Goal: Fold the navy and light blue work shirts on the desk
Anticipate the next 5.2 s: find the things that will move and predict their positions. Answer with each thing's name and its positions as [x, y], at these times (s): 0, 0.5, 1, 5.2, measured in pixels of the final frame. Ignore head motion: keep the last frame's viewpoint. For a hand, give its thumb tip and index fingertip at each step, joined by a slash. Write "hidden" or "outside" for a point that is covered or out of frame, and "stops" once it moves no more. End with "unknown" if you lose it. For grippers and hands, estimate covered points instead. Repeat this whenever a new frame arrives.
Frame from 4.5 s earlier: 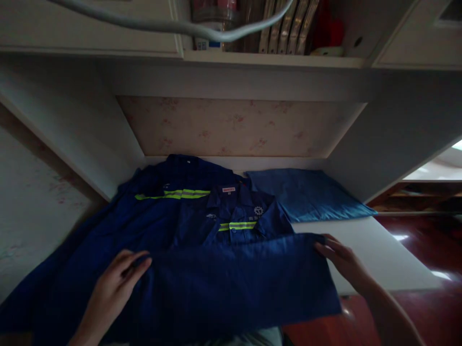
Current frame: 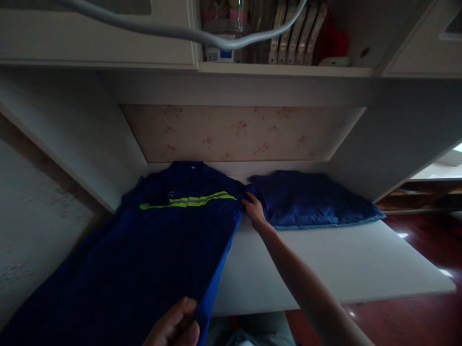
royal blue shirt with reflective stripe: [159, 255] [207, 272] [218, 251] [217, 240]

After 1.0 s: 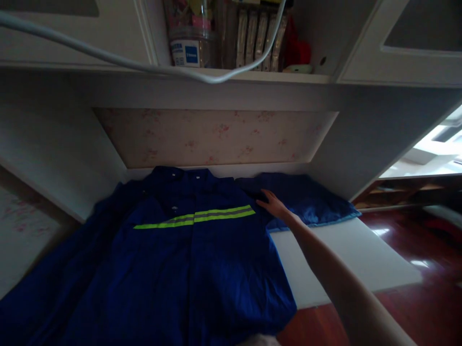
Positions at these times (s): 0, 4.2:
royal blue shirt with reflective stripe: [195, 259] [196, 247]
left hand: outside/[295, 333] [158, 205]/[158, 206]

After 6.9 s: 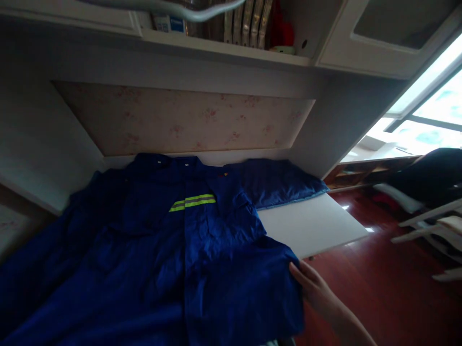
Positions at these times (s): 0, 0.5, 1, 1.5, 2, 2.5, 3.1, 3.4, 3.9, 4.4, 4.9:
royal blue shirt with reflective stripe: [184, 264] [191, 241] [200, 211] [206, 214] [229, 191] [277, 182] [278, 177] stops
royal blue shirt with reflective stripe: [51, 245] [51, 245] [51, 245] [51, 245] [51, 245] [51, 245] [129, 221] [104, 217] [118, 222] [208, 232] [204, 219]

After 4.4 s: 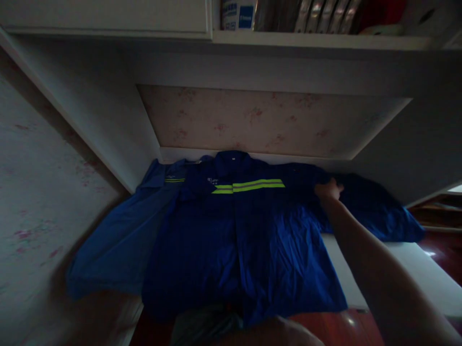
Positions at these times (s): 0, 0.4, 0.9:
royal blue shirt with reflective stripe: [242, 240] [237, 231] [235, 222]
left hand: outside [202, 195]/[205, 191] [162, 173]/[159, 170]
right hand: [318, 185]/[329, 179] [284, 188]/[284, 183] [283, 190]/[283, 186]

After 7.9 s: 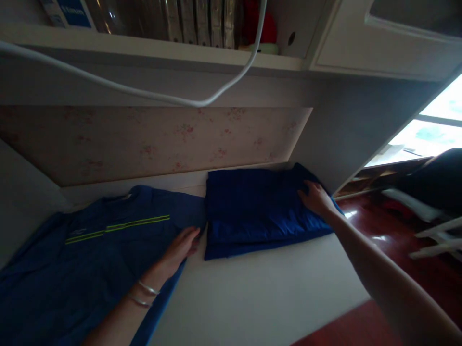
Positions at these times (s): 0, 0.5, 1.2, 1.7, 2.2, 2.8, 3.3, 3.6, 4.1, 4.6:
royal blue shirt with reflective stripe: [263, 207] [280, 207] stops
light blue shirt with thin yellow stripes: [94, 274] [94, 274] outside outside [139, 322] [140, 307] [152, 277] [157, 271] [159, 274] [158, 292]
left hand: [200, 228]/[199, 229] outside/[121, 340] outside outside [120, 261]/[119, 250] [21, 272]/[19, 262] unknown
right hand: [298, 189]/[303, 180] [204, 277]/[204, 264] [168, 221]/[176, 214] [202, 195]/[210, 174] [207, 219]/[203, 208] [186, 241]/[185, 231] [186, 240]/[183, 230] [185, 238]/[183, 229] [186, 239]/[184, 230] [185, 249]/[185, 235]

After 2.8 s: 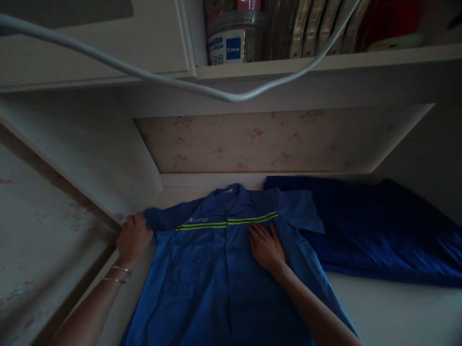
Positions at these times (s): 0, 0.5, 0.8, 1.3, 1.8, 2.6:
light blue shirt with thin yellow stripes: [227, 279] [227, 257] [229, 254] [229, 258] [227, 273] [227, 273]
right hand: [251, 236]/[248, 226] [250, 234]/[247, 225] [250, 233]/[246, 224] [250, 234]/[247, 225] [249, 243]/[248, 230] [222, 263]/[220, 242]

